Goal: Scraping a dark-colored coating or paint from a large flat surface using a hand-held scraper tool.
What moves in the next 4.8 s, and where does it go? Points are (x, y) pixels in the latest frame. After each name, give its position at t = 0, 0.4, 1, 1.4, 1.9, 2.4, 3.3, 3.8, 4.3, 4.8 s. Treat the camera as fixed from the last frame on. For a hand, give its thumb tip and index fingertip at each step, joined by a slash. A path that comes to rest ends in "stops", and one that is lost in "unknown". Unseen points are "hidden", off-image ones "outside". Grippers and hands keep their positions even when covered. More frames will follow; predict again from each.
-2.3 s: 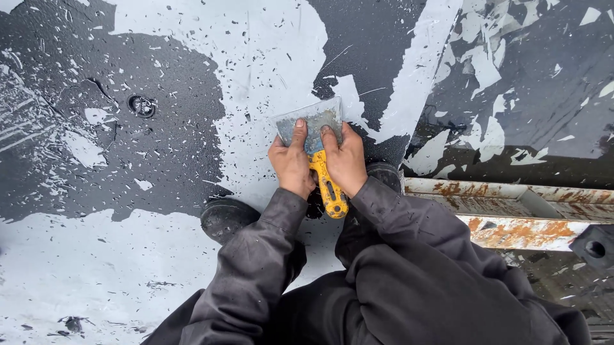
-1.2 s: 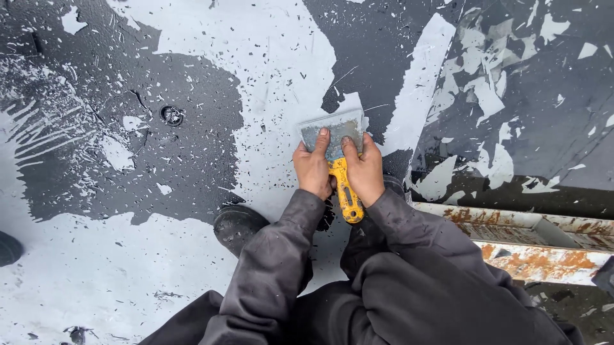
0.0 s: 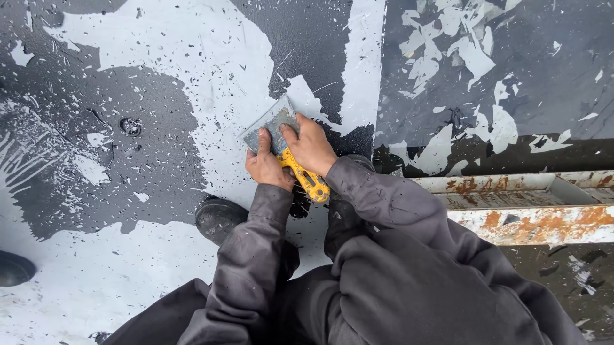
yellow-handled metal scraper: (286, 154) (289, 156) (297, 150) (290, 152) (296, 150) (282, 156) (291, 149) (290, 146) (260, 147) (293, 175)
left hand: (260, 133)/(263, 133) (260, 133)/(261, 131) (275, 121)/(277, 122) (265, 131)/(270, 131) (272, 126)/(275, 124) (254, 136)/(260, 135) (263, 123)/(266, 124) (255, 131)/(264, 132) (219, 126)/(230, 118) (256, 153)/(267, 147)
right hand: (283, 127)/(289, 125) (289, 132)/(290, 127) (298, 121)/(300, 120) (288, 125)/(294, 121) (295, 124)/(297, 118) (273, 131)/(280, 128) (293, 128)/(297, 120) (286, 126)/(292, 112) (258, 127)/(258, 114) (297, 167)/(289, 160)

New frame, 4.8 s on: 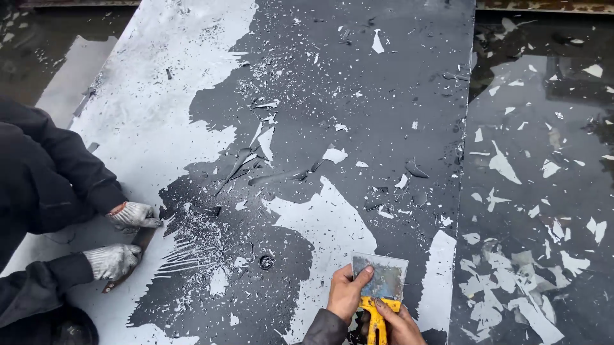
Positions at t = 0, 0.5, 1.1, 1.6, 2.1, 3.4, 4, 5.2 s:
yellow-handled metal scraper: (379, 301) (415, 327) outside outside (439, 326) (452, 288) (422, 309) (447, 318)
left hand: (367, 269)/(372, 269) (414, 293)/(416, 298) outside outside (439, 296)/(441, 301) (444, 262)/(441, 276) (413, 278)/(413, 282) (436, 295)/(438, 297)
right hand: (380, 301)/(373, 297) (417, 330)/(404, 320) outside/(551, 337) outside (448, 320)/(452, 313) (465, 283)/(467, 282) (429, 291)/(421, 290) (455, 318)/(447, 310)

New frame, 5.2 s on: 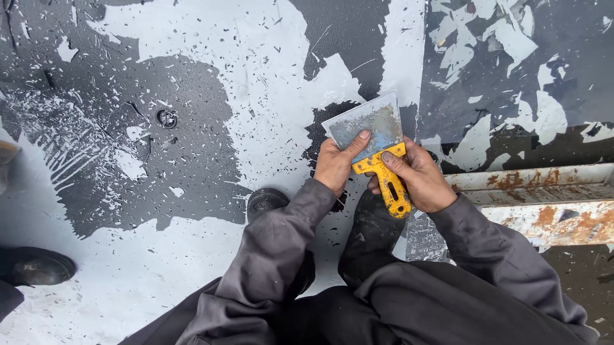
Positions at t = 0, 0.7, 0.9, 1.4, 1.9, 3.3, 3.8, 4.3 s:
yellow-handled metal scraper: (378, 155) (416, 82) (380, 57) (380, 39) (349, 181) (407, 127) (399, 138) (386, 147)
left hand: (361, 133)/(367, 130) (305, 109)/(306, 114) (296, 67)/(286, 50) (358, 73)/(359, 17) (336, 187)/(337, 158) (371, 119)/(382, 118) (368, 118)/(381, 118) (358, 124)/(371, 127)
right hand: (386, 155)/(379, 143) (421, 92)/(434, 79) (386, 64)/(398, 39) (384, 63)/(390, 16) (356, 188)/(360, 161) (396, 136)/(432, 116) (388, 144)/(406, 125) (375, 128)/(406, 103)

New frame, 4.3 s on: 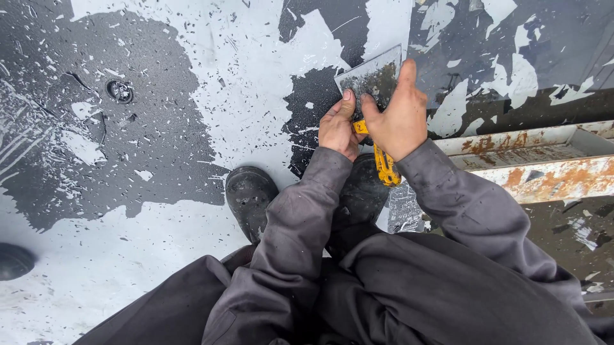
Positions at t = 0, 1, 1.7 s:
yellow-handled metal scraper: (376, 117) (361, 127) (338, 158)
left hand: (345, 94)/(358, 97) (334, 113)/(341, 114) (312, 121)/(320, 122)
right hand: (366, 96)/(399, 66) (352, 107)/(382, 83) (337, 132)/(344, 120)

